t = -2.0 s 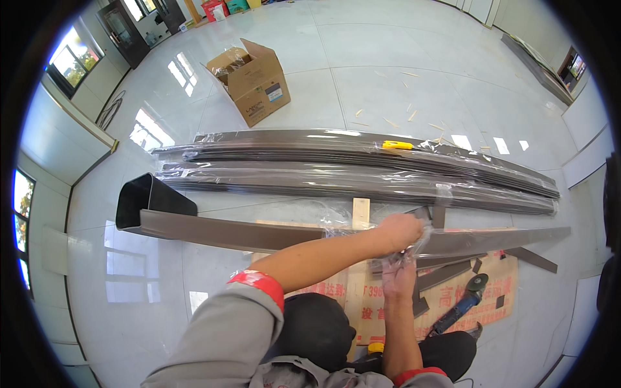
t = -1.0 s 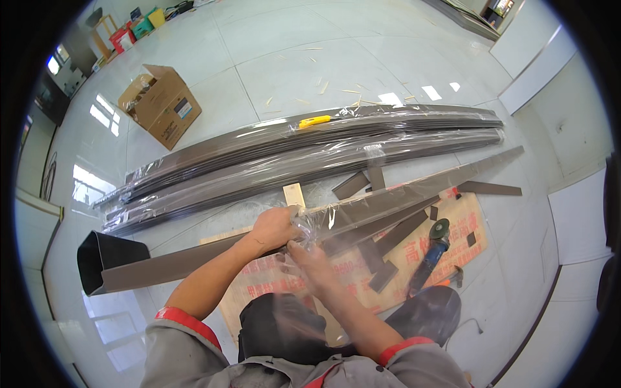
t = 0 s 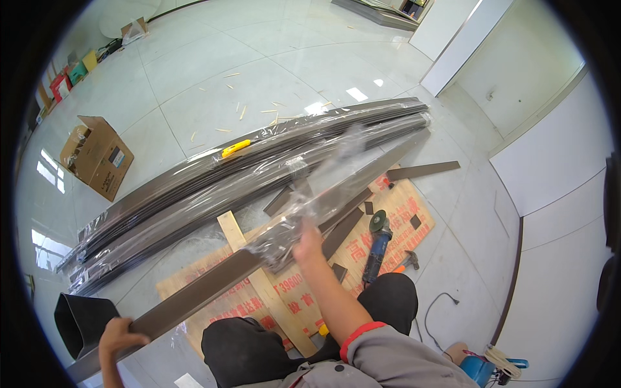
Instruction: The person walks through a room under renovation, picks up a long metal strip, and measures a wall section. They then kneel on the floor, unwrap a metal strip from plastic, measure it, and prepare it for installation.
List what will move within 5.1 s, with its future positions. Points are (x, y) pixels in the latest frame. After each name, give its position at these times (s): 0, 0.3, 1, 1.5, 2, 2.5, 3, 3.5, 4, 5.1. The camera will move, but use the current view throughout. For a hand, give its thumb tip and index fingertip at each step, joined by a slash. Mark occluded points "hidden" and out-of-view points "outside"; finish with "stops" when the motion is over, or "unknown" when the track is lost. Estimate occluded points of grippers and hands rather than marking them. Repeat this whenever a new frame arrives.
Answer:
long brown metal strip: (238, 266) (217, 291) (212, 310) (203, 318) (182, 307) (174, 327) (174, 318) (200, 305) (248, 277) (292, 242)
clear plastic wrap: (301, 218) (269, 241) (280, 249) (305, 209) (266, 221) (355, 150) (371, 116) (89, 198) stops
left hand: (147, 343)/(130, 334) (236, 295)/(213, 287) (199, 327)/(189, 326) (194, 335)/(181, 328) (210, 288)/(200, 280) (180, 332)/(163, 330) (178, 320)/(168, 321) (216, 291)/(208, 294) (264, 281)/(251, 261) (217, 316)/(207, 294)
right hand: (302, 216)/(297, 215) (286, 248)/(282, 245) (278, 245)/(276, 243) (336, 192)/(332, 189) (273, 217)/(268, 212) (413, 139)/(403, 139) (350, 112)/(351, 111) (255, 278)/(232, 263) (269, 260)/(260, 250) (325, 210)/(320, 206)

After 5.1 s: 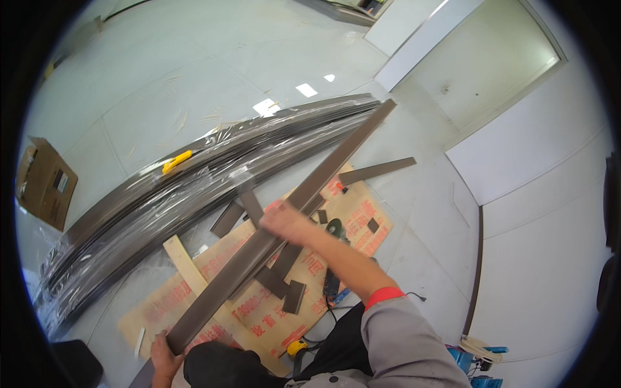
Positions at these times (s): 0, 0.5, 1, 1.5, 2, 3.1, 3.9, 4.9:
long brown metal strip: (243, 265) (222, 262) (220, 241) (211, 280) (151, 201) (258, 201) (272, 268) (253, 294)
blue angle grinder: (333, 272) (333, 272) (333, 272) (333, 272) (333, 272) (333, 272) (335, 261) (331, 258)
claw hammer with orange and blue handle: (343, 294) (343, 294) (343, 294) (343, 294) (343, 294) (356, 280) stops
left hand: (181, 349)/(166, 327) (211, 292)/(198, 270) (250, 233)/(241, 215) (302, 199)/(295, 186) (215, 188)/(208, 175) (218, 247)/(210, 216) (223, 345)/(209, 316) (214, 359)/(201, 342)
right hand: (275, 227)/(269, 223) (319, 230)/(317, 205) (332, 263)/(332, 242) (310, 205)/(300, 205) (263, 165)/(257, 167) (360, 267)/(361, 265) (344, 254)/(341, 254) (328, 258)/(335, 255)

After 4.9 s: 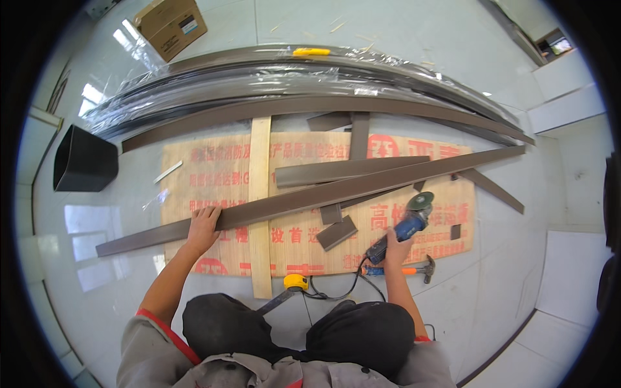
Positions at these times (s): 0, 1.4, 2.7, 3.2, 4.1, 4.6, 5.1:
long brown metal strip: (306, 199) (259, 194) (259, 194) (259, 194) (229, 212) (65, 287) (65, 287)
blue angle grinder: (402, 229) (404, 250) stops
yellow tape measure: (296, 282) (295, 276) (329, 243) (347, 243) (302, 241) (230, 256) (221, 274)
steel try square: (275, 303) (273, 302) (203, 294) (156, 272) stops
left hand: (219, 231)/(221, 207) (231, 333)/(229, 327) (172, 286)/(174, 282) (185, 240)/(186, 215) (165, 229)/(170, 213) (225, 263)/(225, 250) (215, 273)/(211, 267)
right hand: (398, 229)/(406, 233) (307, 288)/(291, 278) (333, 251)/(325, 235) (346, 256)/(344, 235) (306, 253)/(303, 230) (223, 251)/(232, 245) (216, 261)/(221, 257)

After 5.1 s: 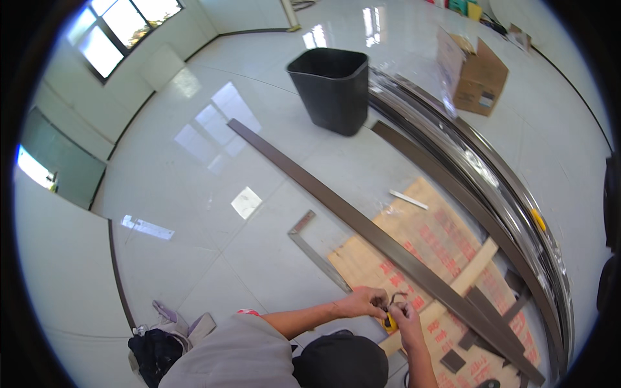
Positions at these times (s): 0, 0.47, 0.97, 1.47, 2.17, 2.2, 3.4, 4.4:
long brown metal strip: (393, 250) (393, 250) (393, 250) (393, 250) (407, 251) (416, 257) (503, 328) (435, 300)
yellow tape measure: (390, 320) (433, 331) (432, 334) (437, 315) (449, 316) (453, 321) (450, 329) (478, 370)
left hand: (385, 314)/(383, 306) (362, 241)/(362, 239) (342, 227)/(344, 230) (298, 181)/(302, 188) (367, 239)/(367, 240) (370, 244)/(371, 244) (381, 276)/(402, 262) (426, 326)/(441, 317)
right hand: (394, 307)/(394, 305) (431, 322)/(430, 314) (429, 321)/(427, 320) (432, 299)/(432, 304) (446, 303)/(448, 308) (451, 306)/(452, 311) (456, 315)/(463, 309) (482, 357)/(486, 356)

